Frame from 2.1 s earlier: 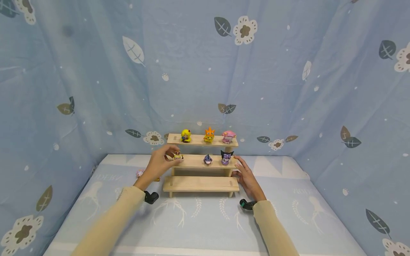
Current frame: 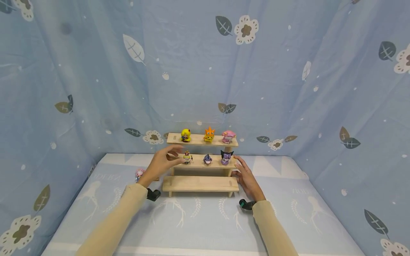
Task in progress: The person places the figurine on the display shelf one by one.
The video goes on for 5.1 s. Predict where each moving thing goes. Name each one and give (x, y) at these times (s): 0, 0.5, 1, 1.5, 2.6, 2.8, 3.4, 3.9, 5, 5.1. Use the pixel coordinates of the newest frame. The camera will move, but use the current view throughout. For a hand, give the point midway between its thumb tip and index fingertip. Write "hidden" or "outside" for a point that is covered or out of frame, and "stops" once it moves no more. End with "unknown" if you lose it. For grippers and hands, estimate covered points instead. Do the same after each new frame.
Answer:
Winnie the Pooh figurine: hidden (156, 176) (156, 176) (156, 176) (158, 173) (158, 173) (155, 169) (153, 164) stops
left hand: (182, 154) (166, 155) (155, 160) (154, 167) (157, 173) (157, 174) (155, 171) (153, 164) stops

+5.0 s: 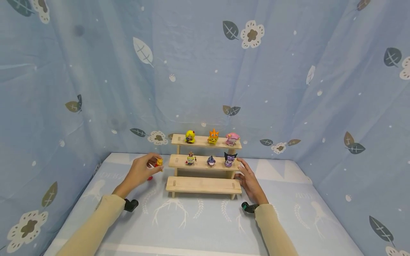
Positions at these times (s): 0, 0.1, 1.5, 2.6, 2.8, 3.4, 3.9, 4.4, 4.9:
Winnie the Pooh figurine: (159, 163) (160, 163) (183, 173) (205, 176) (209, 176) (221, 177) (228, 180) stops
left hand: (160, 164) (161, 164) (184, 174) (206, 177) (210, 177) (222, 178) (229, 180) stops

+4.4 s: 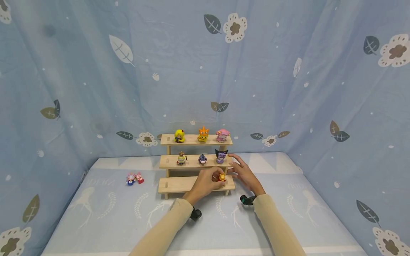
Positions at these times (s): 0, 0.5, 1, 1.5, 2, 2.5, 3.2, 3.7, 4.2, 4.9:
left hand: (223, 179) (223, 180) (215, 177) (197, 177) (173, 176) (152, 175) (135, 173) (130, 172) (132, 175) (131, 177)

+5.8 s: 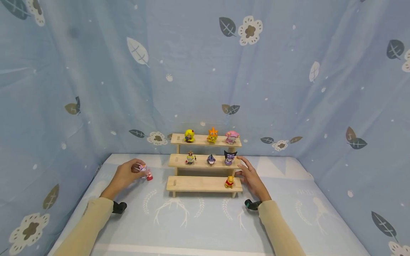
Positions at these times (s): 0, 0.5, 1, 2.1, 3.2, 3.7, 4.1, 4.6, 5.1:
pink fox figurine in blue outfit: (142, 169) (148, 169) (154, 168) (170, 171) (194, 175) (205, 177) (212, 180) stops
left hand: (143, 169) (148, 169) (155, 168) (171, 172) (195, 176) (206, 179) (213, 181) (215, 182) (210, 182)

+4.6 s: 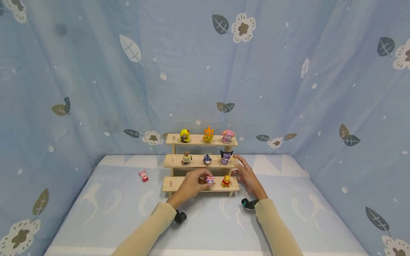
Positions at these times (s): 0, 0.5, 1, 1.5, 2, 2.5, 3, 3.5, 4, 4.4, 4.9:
left hand: (210, 182) (206, 181) (187, 181) (168, 176) (156, 170) (145, 169) (144, 171) (145, 175) (145, 174) (147, 174) (147, 172)

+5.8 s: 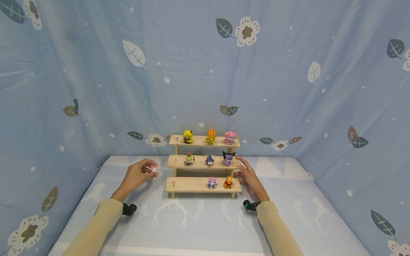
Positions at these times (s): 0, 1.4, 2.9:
pink figurine in red outfit: (154, 170) (164, 174) (191, 179)
left hand: (155, 170) (166, 176) (190, 180)

